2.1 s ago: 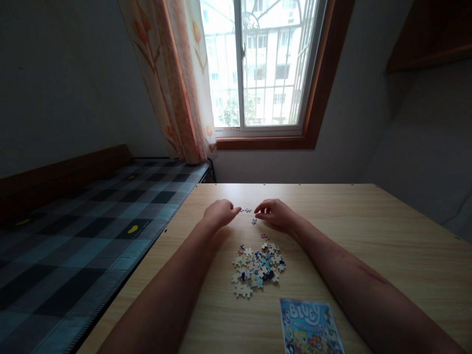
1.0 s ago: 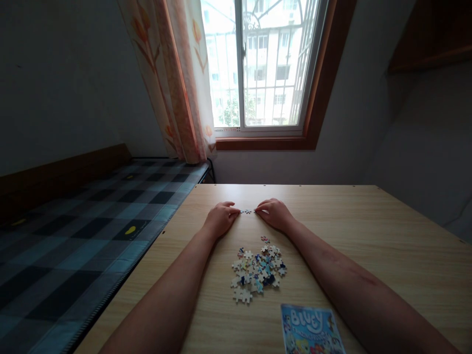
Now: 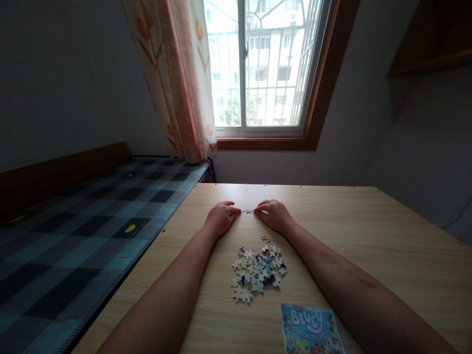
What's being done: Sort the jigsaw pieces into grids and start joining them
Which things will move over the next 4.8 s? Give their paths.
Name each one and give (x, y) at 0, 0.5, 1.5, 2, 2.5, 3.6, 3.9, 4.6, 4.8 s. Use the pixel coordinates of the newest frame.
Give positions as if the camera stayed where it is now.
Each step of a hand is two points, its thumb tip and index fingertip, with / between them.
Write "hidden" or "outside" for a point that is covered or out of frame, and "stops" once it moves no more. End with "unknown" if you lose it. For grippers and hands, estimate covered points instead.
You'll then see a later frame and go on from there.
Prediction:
dark multicolored jigsaw piece: hidden hidden hidden hidden hidden (267, 248) (264, 244) (258, 221) (258, 215)
left hand: (238, 212)/(241, 211) (238, 212)/(241, 211) (233, 210)/(236, 207) (238, 210)/(240, 209) (238, 210)/(240, 209) (223, 197)/(224, 199) (226, 199)/(227, 200) (250, 211)/(251, 219) (257, 223)/(256, 224)
right hand: (256, 211)/(253, 213) (256, 211)/(254, 213) (261, 207)/(257, 208) (260, 207)/(256, 208) (260, 207)/(257, 207) (270, 252)/(266, 246) (268, 242)/(267, 242) (262, 221)/(263, 221) (263, 214)/(263, 216)

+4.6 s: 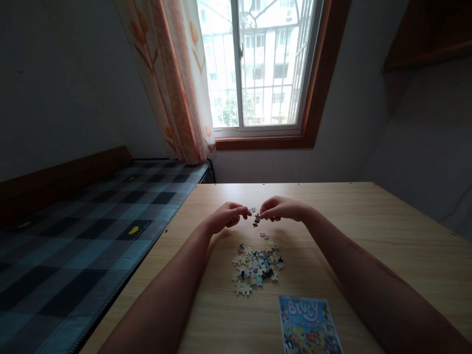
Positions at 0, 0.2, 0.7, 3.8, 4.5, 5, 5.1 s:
left hand: (248, 210)/(250, 217) (255, 221)/(255, 222) (254, 221)/(251, 227) (251, 237)/(235, 234) (249, 241)/(247, 241) (246, 248)/(253, 246) (247, 247)/(254, 246)

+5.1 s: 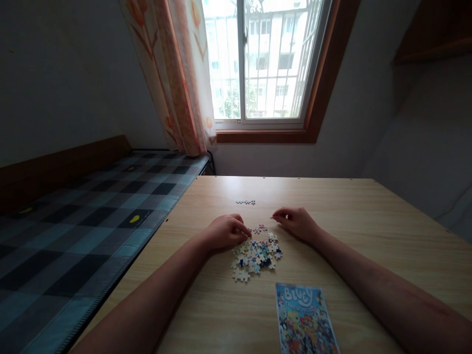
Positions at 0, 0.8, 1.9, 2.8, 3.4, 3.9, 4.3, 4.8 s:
blue patterned jigsaw piece: (272, 217) (267, 212) (257, 202) stops
pale cream jigsaw piece: hidden hidden hidden (272, 237) (271, 237) (272, 237) (276, 234) (279, 229)
left hand: (245, 237)/(252, 237) (237, 209)/(238, 216) (236, 209)/(238, 217) (237, 210)/(238, 218) stops
right hand: (275, 218)/(273, 218) (270, 213)/(266, 217) (260, 202)/(256, 204) (263, 201)/(261, 204) (275, 243)/(269, 235) (277, 241)/(277, 235) (277, 236)/(278, 235) (277, 229)/(270, 227)

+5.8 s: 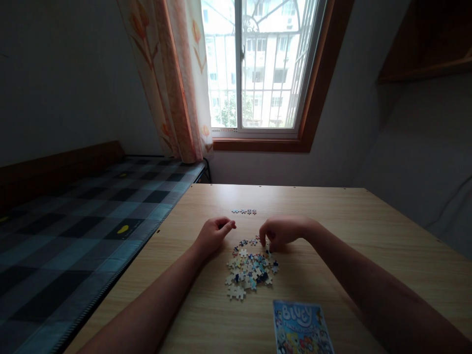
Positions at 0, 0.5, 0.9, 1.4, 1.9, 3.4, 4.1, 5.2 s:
pink and blue jigsaw piece: (264, 246) (265, 236) (245, 225) (239, 225) hidden (224, 211) (227, 213) (228, 212)
left hand: (235, 223)/(235, 230) (233, 222)/(235, 229) (233, 224)/(235, 230) (237, 231)/(241, 228) (227, 224)/(231, 221) (220, 214)/(225, 209) (223, 217)/(231, 214) (223, 217)/(230, 214)
right hand: (273, 254)/(264, 248) (265, 239)/(267, 235) (253, 223)/(250, 223) (275, 208)/(269, 207) (278, 205)/(273, 204) (277, 215)/(273, 215) stops

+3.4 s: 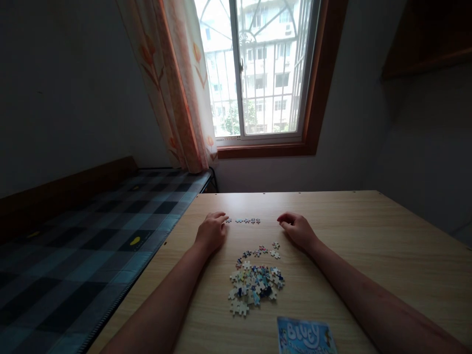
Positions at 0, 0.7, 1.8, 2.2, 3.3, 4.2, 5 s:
left hand: (224, 224)/(230, 219) (228, 227)/(235, 224) (227, 227)/(235, 224) (225, 229)/(235, 224) (232, 233)/(241, 235) (248, 245)/(248, 244) (248, 243)/(248, 243)
right hand: (282, 224)/(277, 223) (282, 225)/(278, 225) (282, 225)/(278, 225) (282, 225)/(278, 225) (277, 245)/(276, 243) (282, 252)/(274, 243) (277, 249)/(277, 247)

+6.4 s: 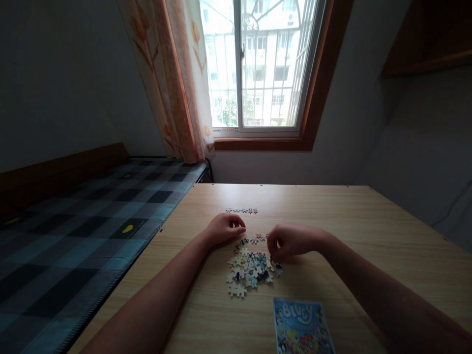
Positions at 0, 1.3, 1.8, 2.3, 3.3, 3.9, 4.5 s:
dark blue jigsaw piece: hidden (237, 218) (223, 219) (223, 219) (227, 216) stops
light-colored jigsaw piece: hidden hidden hidden (272, 219) (254, 220) (234, 217) (235, 217)
left hand: (246, 230)/(245, 230) (240, 217)/(234, 221) (224, 222)/(219, 225) (219, 216)/(224, 217) (216, 217)/(227, 215) stops
right hand: (275, 261)/(273, 256) (279, 249)/(273, 249) (282, 254)/(275, 252) (275, 219)/(273, 220) (263, 222)/(256, 220) (239, 215)/(237, 215) (241, 216)/(237, 216)

